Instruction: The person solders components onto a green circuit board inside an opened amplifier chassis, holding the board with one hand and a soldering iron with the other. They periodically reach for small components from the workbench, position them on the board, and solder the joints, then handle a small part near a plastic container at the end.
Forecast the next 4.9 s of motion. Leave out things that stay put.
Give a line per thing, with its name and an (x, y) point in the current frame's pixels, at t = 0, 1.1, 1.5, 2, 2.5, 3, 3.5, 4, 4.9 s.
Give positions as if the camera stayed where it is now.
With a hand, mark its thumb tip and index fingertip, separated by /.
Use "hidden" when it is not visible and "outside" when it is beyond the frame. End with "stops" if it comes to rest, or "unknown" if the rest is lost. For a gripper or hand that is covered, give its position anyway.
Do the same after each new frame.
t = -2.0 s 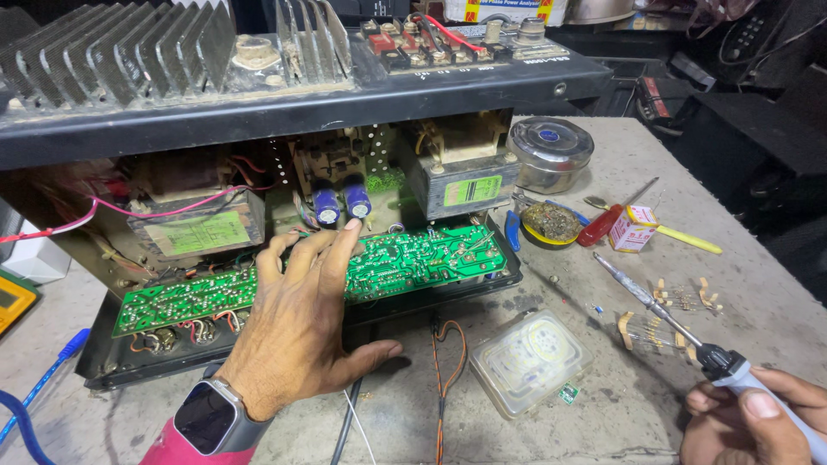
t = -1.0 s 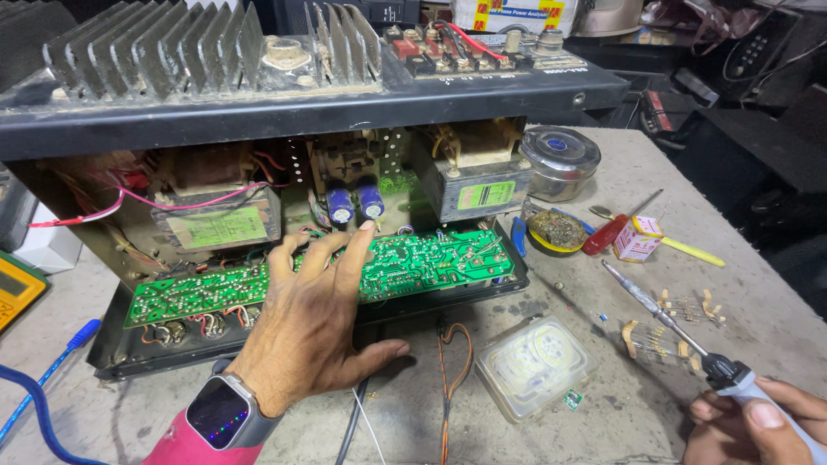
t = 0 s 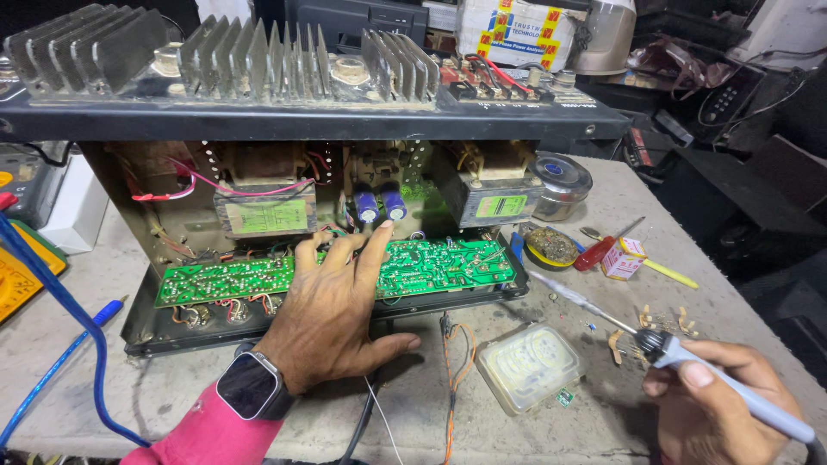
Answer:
soldering iron with pale blue handle: (663, 349) (526, 280) (516, 281) stops
left hand: (418, 345)/(381, 222) (417, 345)/(380, 226) (416, 345)/(380, 224) (417, 345)/(378, 223) (385, 270)/(387, 255) (397, 284)/(395, 265) (393, 281)/(386, 275) (387, 277)/(380, 271) (373, 282)/(364, 285)
right hand: (697, 370)/(684, 361) (559, 277)/(552, 276) (546, 277)/(540, 277) (544, 277)/(536, 276) stops

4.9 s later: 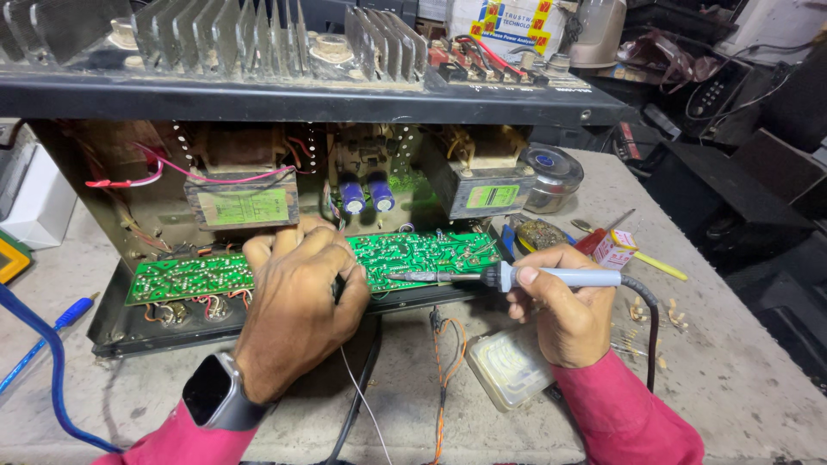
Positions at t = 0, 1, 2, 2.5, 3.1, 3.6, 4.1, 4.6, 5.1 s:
soldering iron with pale blue handle: (501, 276) (524, 277) (508, 290) (491, 293) (505, 289) (509, 289) (514, 288) stops
left hand: (360, 275)/(351, 278) (370, 302)/(359, 296) (374, 299)/(373, 283) (370, 305)/(378, 282) (370, 306)/(378, 284) (371, 307)/(379, 284) (372, 307)/(380, 285) (373, 309)/(379, 287) (381, 298)/(381, 275)
right hand: (532, 273)/(524, 270) (557, 273)/(549, 269) (537, 288)/(531, 284) (517, 293)/(514, 289) (534, 291)/(529, 283) (541, 291)/(537, 283) (547, 292)/(542, 282) (550, 291)/(545, 281) (555, 290)/(550, 282)

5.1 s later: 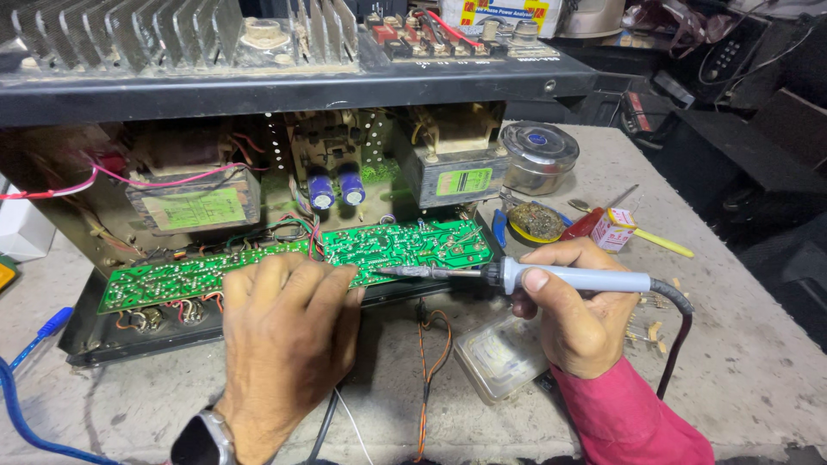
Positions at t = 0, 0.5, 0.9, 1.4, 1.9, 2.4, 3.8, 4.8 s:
soldering iron with pale blue handle: (505, 274) (521, 268) (525, 269) (502, 278) (470, 283) (470, 282) hidden (506, 268)
left hand: (356, 293)/(353, 269) (350, 268)/(354, 253) (331, 272)/(335, 268) (328, 271)/(325, 274) (334, 265)/(331, 270) stops
right hand: (541, 276)/(537, 267) (558, 268)/(552, 259) (562, 269)/(555, 260) (534, 278)/(535, 272) (496, 284)/(496, 274) (494, 284)/(495, 273) unknown

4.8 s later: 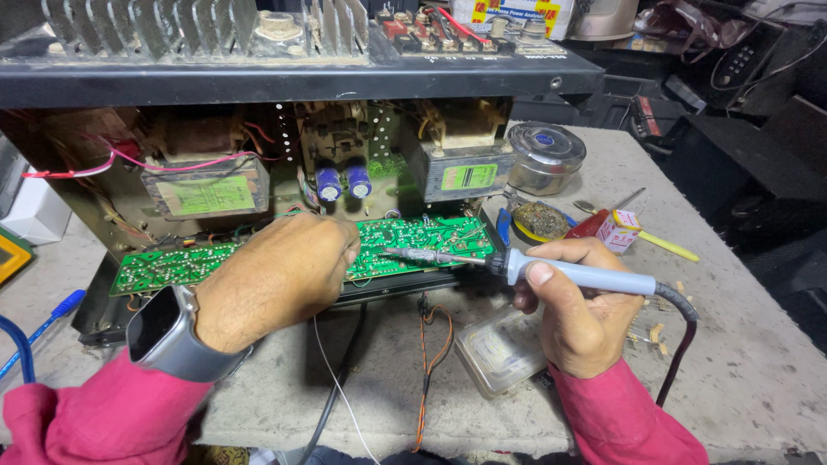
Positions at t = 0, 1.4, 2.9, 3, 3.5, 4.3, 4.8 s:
soldering iron with pale blue handle: (509, 265) (517, 266) (524, 275) (524, 276) (519, 275) (509, 276) (493, 275)
left hand: (336, 256)/(332, 262) (309, 274)/(351, 202) (322, 263)/(358, 199) stops
right hand: (544, 270)/(541, 261) (554, 272)/(550, 262) (561, 283)/(555, 271) (560, 285)/(554, 271) (554, 283)/(549, 267) (541, 283)/(539, 268) (522, 280)/(521, 270)

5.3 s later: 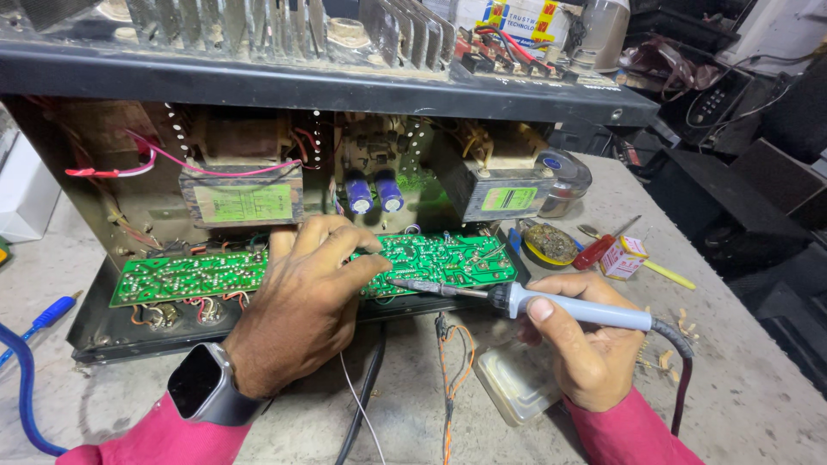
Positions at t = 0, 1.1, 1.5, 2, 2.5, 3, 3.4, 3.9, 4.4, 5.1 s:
left hand: (348, 296)/(385, 266) (336, 302)/(381, 264) (345, 300)/(383, 265) (343, 301)/(385, 267) (347, 300)/(380, 270) (369, 289)/(386, 257) (373, 286)/(382, 269) (383, 300)/(377, 295) (376, 295)/(373, 294) (365, 292)/(368, 292)

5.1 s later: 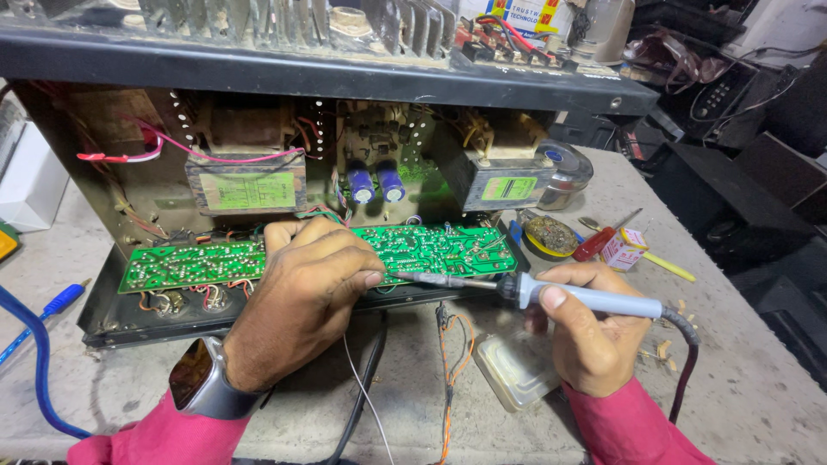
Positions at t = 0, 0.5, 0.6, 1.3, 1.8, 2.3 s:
soldering iron with pale blue handle: (522, 289) (715, 339) (816, 419) outside outside outside
left hand: (367, 281)/(370, 281) (404, 310)/(408, 302) (445, 339)/(452, 333) (717, 386)/(710, 384) (697, 359)/(707, 344) outside/(665, 441)
right hand: (558, 294)/(551, 285) (769, 374)/(754, 354) outside outside outside outside

